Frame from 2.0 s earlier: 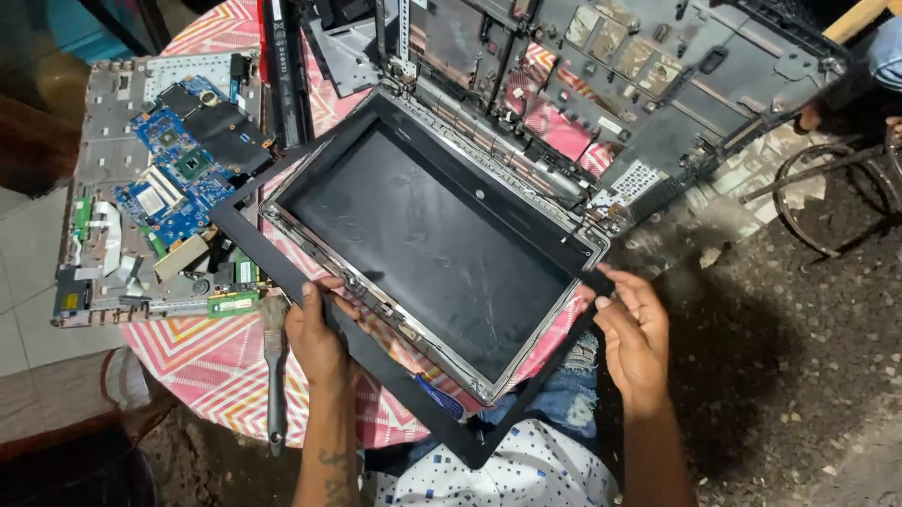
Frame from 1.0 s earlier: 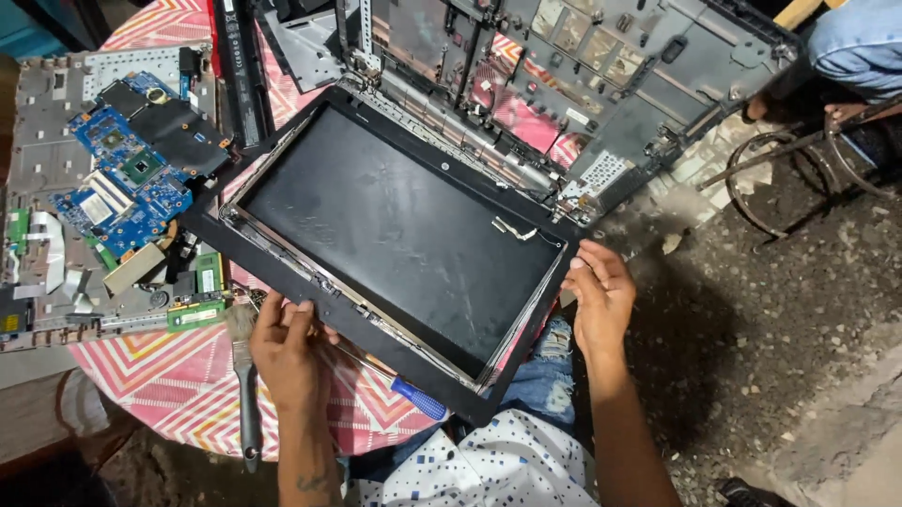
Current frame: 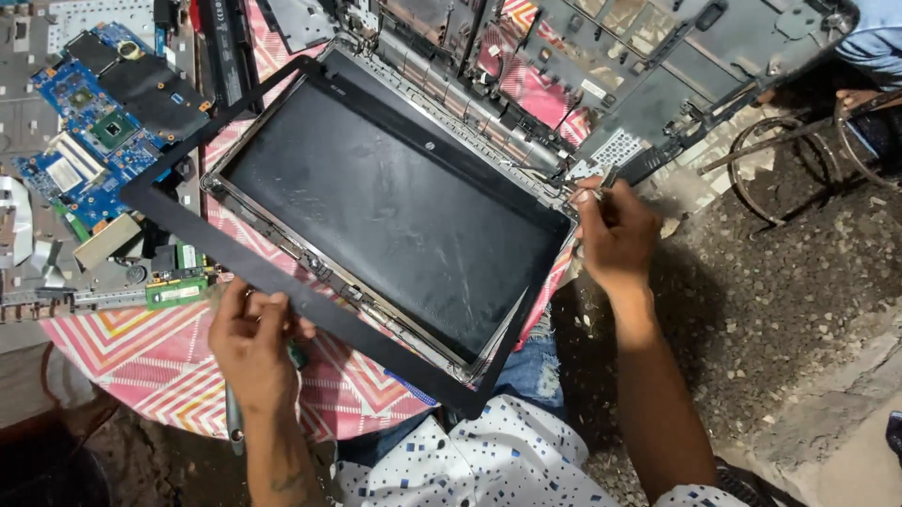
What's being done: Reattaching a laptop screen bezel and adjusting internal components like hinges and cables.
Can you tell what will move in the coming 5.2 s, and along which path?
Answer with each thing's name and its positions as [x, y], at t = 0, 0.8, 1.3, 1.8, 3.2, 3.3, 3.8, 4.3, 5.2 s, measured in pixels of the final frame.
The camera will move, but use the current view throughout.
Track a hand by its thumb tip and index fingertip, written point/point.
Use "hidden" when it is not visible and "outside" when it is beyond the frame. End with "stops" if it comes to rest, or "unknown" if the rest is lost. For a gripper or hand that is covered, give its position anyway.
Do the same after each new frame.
black laptop screen bezel: [359, 232] [393, 212] [388, 212] [390, 218] [399, 217] [396, 216] [397, 210] [395, 208] [389, 199]
left hand: [279, 294]/[264, 274] [320, 279]/[311, 292] [308, 283]/[265, 258] [309, 284]/[279, 252] [321, 277]/[299, 276] [306, 278]/[300, 275] [306, 286]/[286, 253] [305, 287]/[304, 256] [303, 264]/[254, 242]
right hand: [592, 196]/[593, 223] [574, 256]/[588, 239] [579, 244]/[593, 222] [579, 237]/[587, 222] [570, 237]/[577, 217] [568, 236]/[575, 217] [602, 218]/[619, 201] [590, 202]/[597, 181] [590, 198]/[593, 177]

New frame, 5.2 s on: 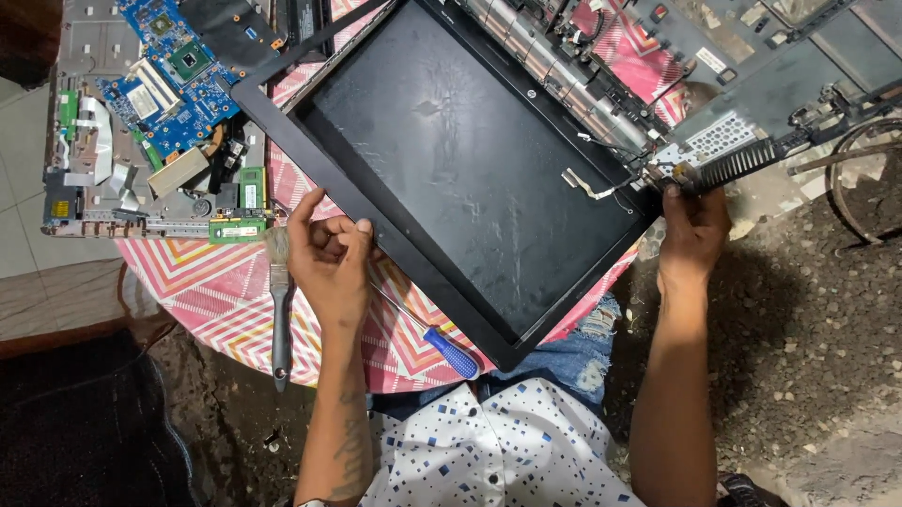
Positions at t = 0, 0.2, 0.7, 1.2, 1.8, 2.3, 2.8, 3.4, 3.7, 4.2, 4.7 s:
black laptop screen bezel: [454, 163] [461, 172] [444, 154] [457, 147] [455, 133] [443, 170] [449, 167] [458, 171] stops
left hand: [360, 220]/[315, 191] [358, 222]/[316, 192] [352, 186]/[288, 141] [367, 140]/[289, 72] [359, 111]/[330, 55] [346, 210]/[332, 191] [362, 220]/[333, 194] [372, 227]/[341, 183] [375, 228]/[358, 192] [367, 230]/[367, 204] [374, 234]/[370, 211]
right hand: [674, 188]/[684, 165] [676, 188]/[687, 162] [672, 189]/[686, 168] [676, 192]/[690, 217] [672, 196]/[695, 183] [666, 209]/[677, 191] [664, 208]/[682, 187] [655, 204]/[678, 191] [652, 199]/[679, 182] [657, 199]/[680, 190] [678, 214]/[703, 200]

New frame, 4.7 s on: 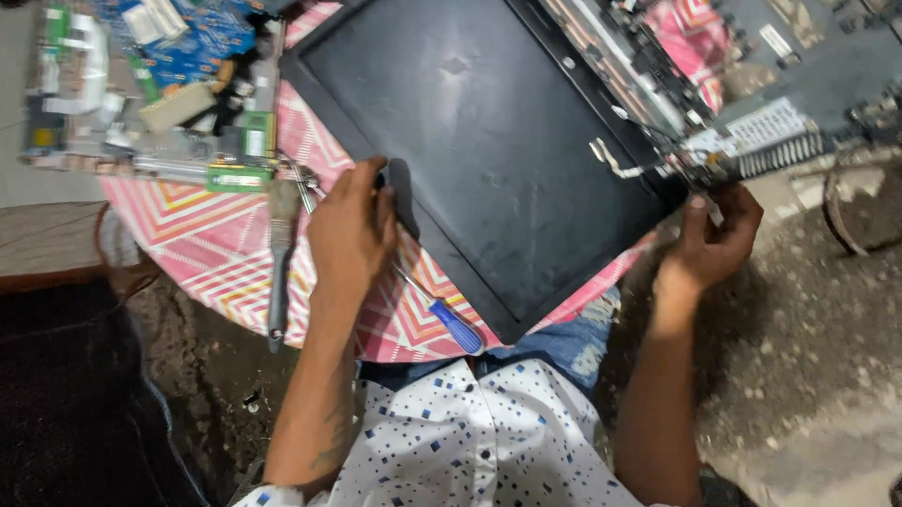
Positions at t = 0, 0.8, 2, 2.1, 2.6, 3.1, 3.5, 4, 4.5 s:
black laptop screen bezel: [479, 138] [474, 130] [480, 124] [486, 117] [488, 121] [480, 118] [481, 119] [479, 123] [475, 136]
opened laptop chassis with hinged screen: [598, 45] [598, 45] [598, 45] [598, 45] [598, 45] [598, 45] [598, 45] [606, 63] [576, 45]
left hand: [385, 192]/[382, 167] [497, 353]/[506, 325] [505, 356]/[522, 320] [503, 361]/[517, 325] [510, 360]/[524, 328] [481, 349]/[527, 324] [488, 346]/[531, 323] [504, 336]/[507, 320] [481, 363]/[470, 310]
right hand: [704, 199]/[731, 188] [532, 339]/[525, 328] [601, 285]/[594, 272] [600, 284]/[592, 273] [622, 273]/[617, 254] [613, 267]/[612, 257] [588, 300]/[582, 281] [528, 339]/[517, 324] [520, 345]/[517, 330]

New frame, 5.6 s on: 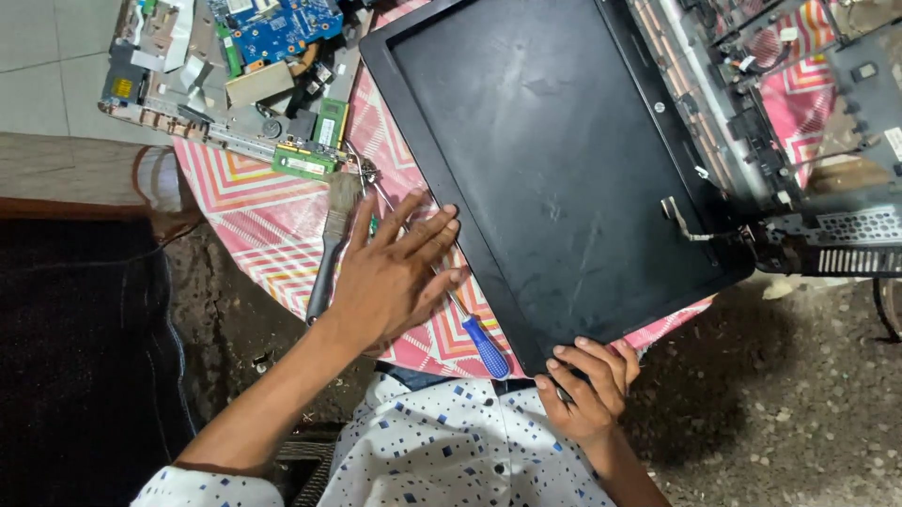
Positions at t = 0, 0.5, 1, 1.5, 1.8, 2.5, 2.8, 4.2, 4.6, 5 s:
black laptop screen bezel: [552, 163] [553, 164] [537, 160] [535, 163] [538, 164] [560, 181] [561, 177] [574, 174] stops
left hand: [463, 277]/[460, 225] [454, 270]/[463, 233] [459, 269]/[453, 235] [440, 239]/[435, 194] [423, 233]/[438, 208] [433, 242]/[446, 207] [427, 229]/[434, 194] [426, 172]/[403, 125] [427, 191]/[401, 130] [426, 158]/[385, 111]
right hand: [542, 377]/[548, 370] [522, 384]/[525, 360] [485, 343]/[486, 307] [481, 324]/[479, 290] [467, 289]/[462, 261] [515, 317]/[498, 289] [519, 314]/[504, 287] [516, 324]/[509, 285] stops

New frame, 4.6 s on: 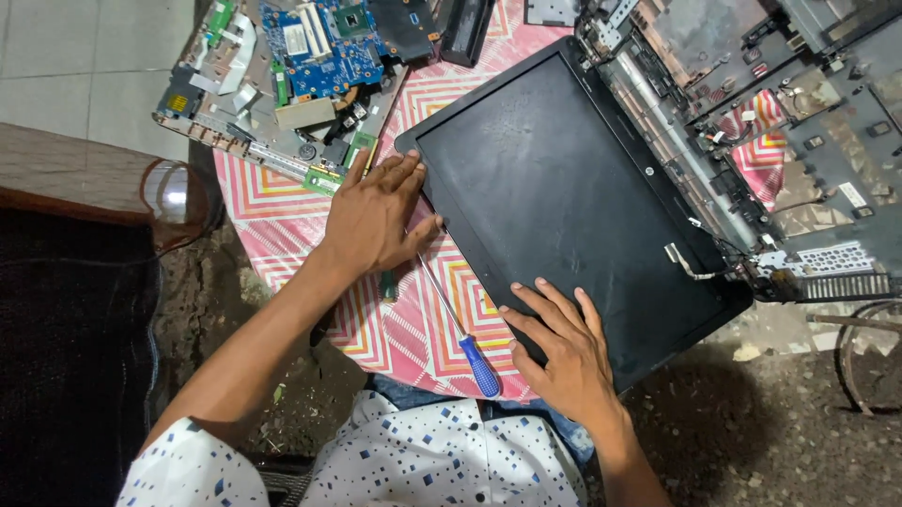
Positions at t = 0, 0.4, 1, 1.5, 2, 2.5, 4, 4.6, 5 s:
black laptop screen bezel: [572, 220] [571, 222] [578, 221] [577, 215] [573, 214] [576, 216] [573, 219] [577, 199] [572, 191]
left hand: [442, 218]/[423, 165] [444, 190]/[411, 148] [459, 124]/[467, 110] [452, 101]/[446, 110] [445, 101]/[438, 115] [400, 132]/[454, 93] [542, 54]/[552, 34] [566, 45]/[556, 46] [563, 50]/[556, 50]
right hand: [513, 347]/[506, 312] [510, 348]/[506, 312] [515, 341]/[505, 316] [522, 339]/[511, 307] [521, 338]/[511, 309] [519, 339]/[511, 308] [523, 336]/[511, 310] [527, 326]/[515, 304] [534, 319]/[521, 301]

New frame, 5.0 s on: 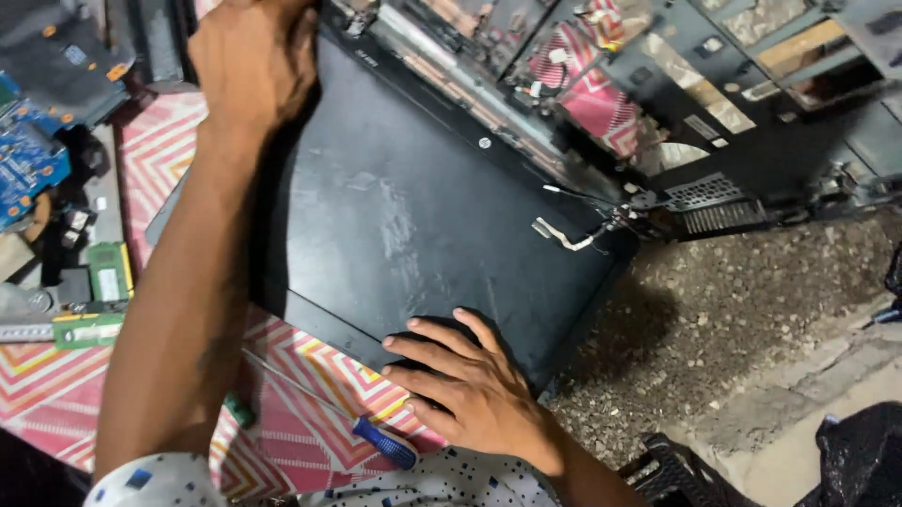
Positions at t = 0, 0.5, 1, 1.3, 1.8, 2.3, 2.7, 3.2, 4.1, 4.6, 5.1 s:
black laptop screen bezel: [397, 211] [411, 230] [422, 252] [418, 247] [414, 246] [413, 250] [418, 248] [402, 231] [414, 236] [426, 237] [432, 277]
opened laptop chassis with hinged screen: [510, 115] [510, 115] [510, 115] [510, 115] [510, 115] [510, 115] [510, 115] [513, 117] [513, 139] [511, 134] [508, 157]
left hand: [309, 17]/[305, 17] [311, 14]/outside [441, 160]/[439, 106] [453, 174]/[446, 104] [462, 184]/[448, 113] [471, 186]/[446, 124] [473, 184]/[459, 121] [467, 177]/[466, 127] outside outside [456, 428]/[461, 486]
right hand: [407, 395]/[388, 376] [417, 405]/[403, 362] [439, 239]/[467, 169] [438, 227]/[478, 157] [438, 232]/[473, 167] [456, 228]/[471, 185] [649, 253]/[656, 241] [614, 230]/[638, 210] [517, 418]/[528, 443] [500, 426]/[509, 464] [535, 438]/[542, 495]

